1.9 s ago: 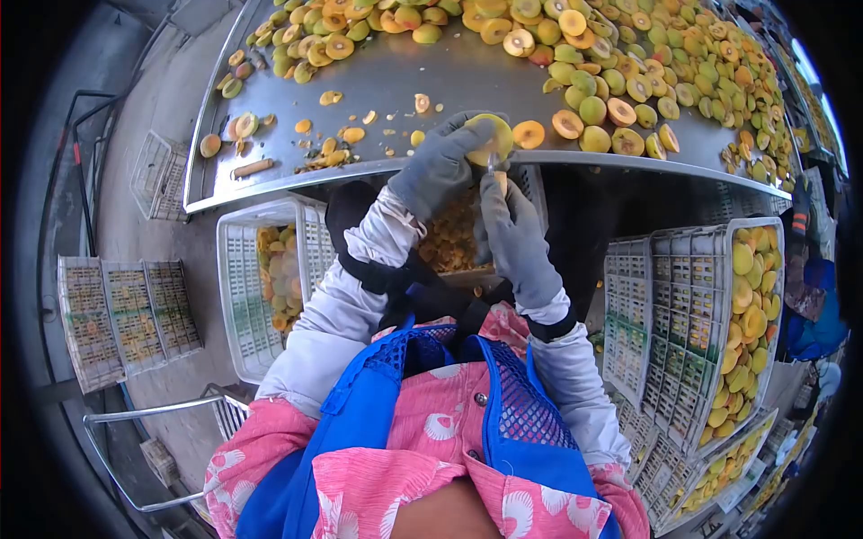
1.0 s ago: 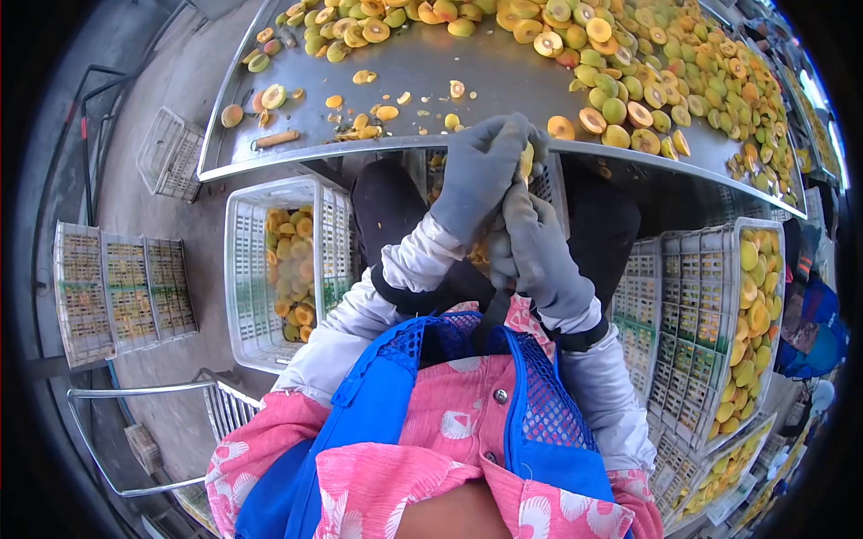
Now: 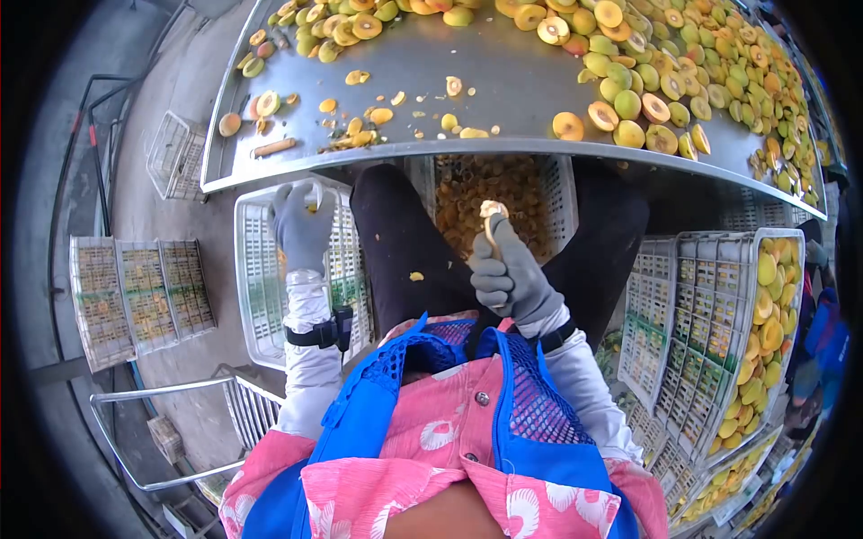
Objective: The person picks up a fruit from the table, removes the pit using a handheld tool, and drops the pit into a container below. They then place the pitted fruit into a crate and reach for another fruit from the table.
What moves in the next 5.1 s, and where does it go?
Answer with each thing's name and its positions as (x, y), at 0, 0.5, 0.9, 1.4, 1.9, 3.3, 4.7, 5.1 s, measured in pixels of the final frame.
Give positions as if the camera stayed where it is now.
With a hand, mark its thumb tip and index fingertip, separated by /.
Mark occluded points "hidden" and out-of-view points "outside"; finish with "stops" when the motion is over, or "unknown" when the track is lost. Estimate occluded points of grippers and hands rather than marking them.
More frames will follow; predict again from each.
wooden-handled pitting tool: (494, 226) (577, 205) (504, 199) (474, 240) (475, 251) outside (486, 210) (444, 273)
orange peach half: (568, 127) (577, 126) (498, 166) (452, 224) (438, 214) hidden hidden hidden
orange peach half: hidden hidden hidden hidden hidden hidden (461, 205) (419, 223)
bunch of peach halves: hidden hidden hidden hidden hidden (545, 49) (468, 69) (468, 69)
left hand: (331, 188)/(318, 180) (576, 123)/(568, 112) (504, 148)/(514, 141) (424, 172)/(481, 190) (419, 163)/(453, 192) (529, 23)/outside (443, 187)/(459, 189) (405, 214)/(424, 191)
right hand: (505, 215)/(489, 255) (573, 209)/(557, 233) (494, 200)/(482, 229) (457, 242)/(451, 249) (493, 230)/(478, 281) outside (463, 217)/(472, 213) (432, 285)/(437, 284)

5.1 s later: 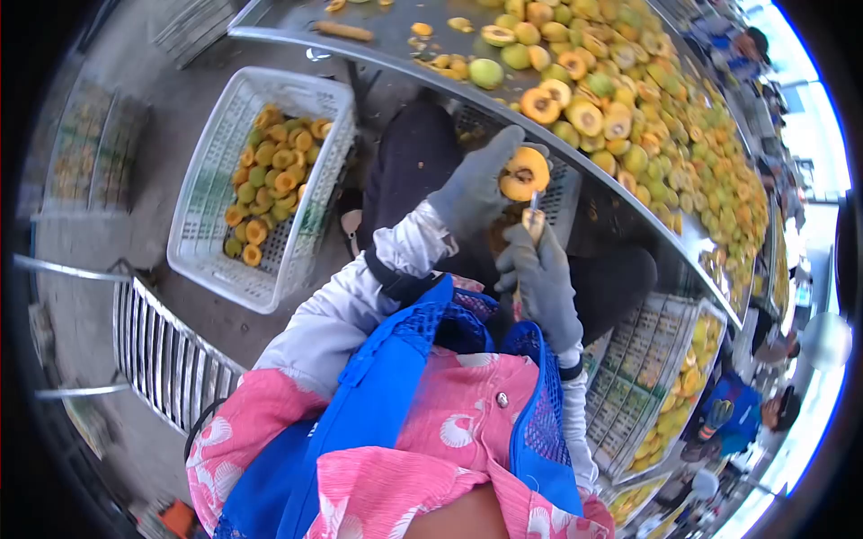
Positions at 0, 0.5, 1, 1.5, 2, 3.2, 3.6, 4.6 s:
wooden-handled pitting tool: (533, 226) (553, 218) (547, 208) (548, 197) (566, 192) (568, 182) (569, 187) (599, 138)
orange peach half: (523, 174) (570, 192) (580, 170) (570, 179) hidden hidden hidden hidden
orange peach half: (541, 105) (541, 105) (541, 105) (541, 105) (541, 105) (602, 147) (597, 149) (520, 105)
left hand: (524, 158)/(537, 151) (572, 151)/(578, 173) (598, 149)/(596, 156) (574, 135)/(578, 165) (539, 94)/(522, 75) (623, 127)/(623, 137) (626, 139)/(612, 144) (512, 70)/(528, 83)
right hand: (518, 232)/(514, 234) (551, 218)/(546, 223) (555, 198)/(538, 208) (574, 196)/(553, 224) (579, 189)/(565, 205) (575, 176)/(574, 180) (574, 182)/(557, 186) (595, 135)/(602, 139)

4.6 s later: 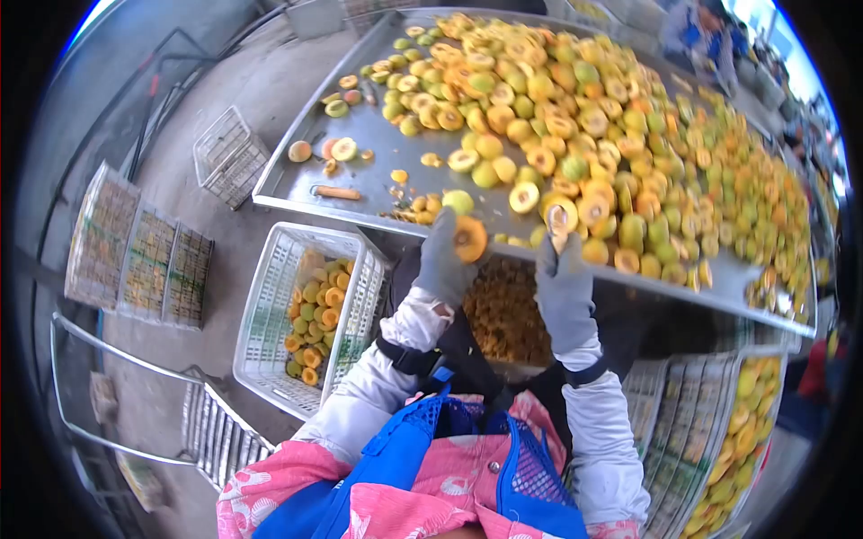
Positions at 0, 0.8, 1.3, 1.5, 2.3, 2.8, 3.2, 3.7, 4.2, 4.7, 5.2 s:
wooden-handled pitting tool: (558, 239) (503, 216) stops
metal pitting spoon: (368, 92) (368, 92) (364, 87) (390, 81) (456, 247) (484, 265) (495, 281) (517, 280) (525, 295) (503, 294) (509, 278)
orange peach half: (467, 239) (333, 180) (331, 178) (330, 174) (439, 230) (477, 236) (484, 247) (519, 264) (529, 269) (511, 277) (364, 273)
left hand: (446, 211)/(468, 215) (297, 175)/(333, 162) (299, 175)/(325, 158) (300, 172)/(325, 155) (413, 210)/(441, 198) (453, 208)/(481, 203) (489, 224)/(498, 218) (535, 253)/(546, 252) (542, 248)/(549, 259) (494, 241)/(515, 255) (345, 255)/(366, 252)
right hand: (536, 246)/(549, 244) (362, 110)/(363, 97) (363, 89)/(366, 85) (390, 77)/(382, 85) (446, 263)/(453, 265) (470, 279)/(485, 275) (475, 292)/(474, 300) (519, 287)/(499, 320) (531, 295)/(518, 327) (511, 295)/(493, 322) (499, 291)/(494, 305)

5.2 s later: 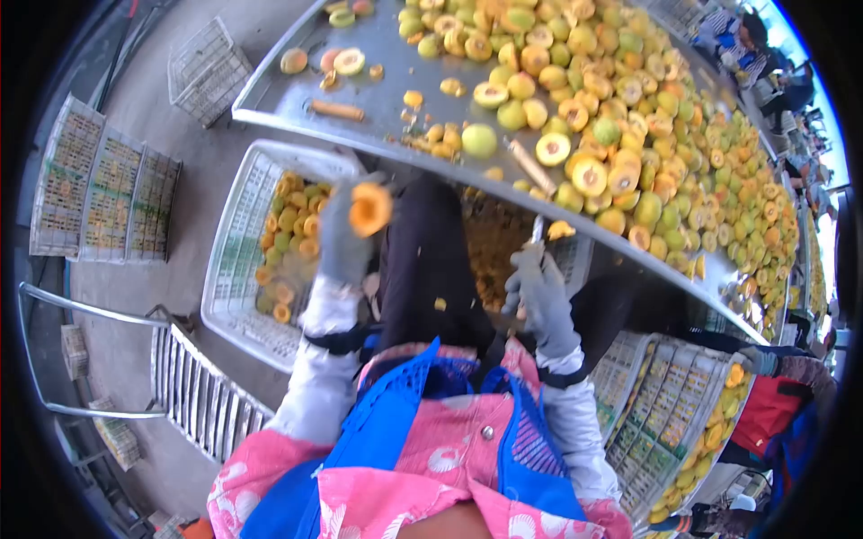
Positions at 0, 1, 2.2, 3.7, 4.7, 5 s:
metal pitting spoon: (537, 236) (475, 86) (406, 23) (563, 197) (565, 210) (576, 224)
orange peach half: hidden hidden (379, 109) (558, 173) (567, 189) (569, 203)
left hand: (349, 186)/(374, 184) (440, 50)/(433, 29) (389, 110)/(381, 85) (551, 145)/(556, 142) (570, 148)/(583, 171) (585, 169)/(594, 189)
right hand: (527, 250)/(516, 262) (463, 95)/(467, 106) (399, 32)/(399, 38) (556, 215)/(555, 220) (555, 224)/(541, 235) (574, 231)/(547, 263)

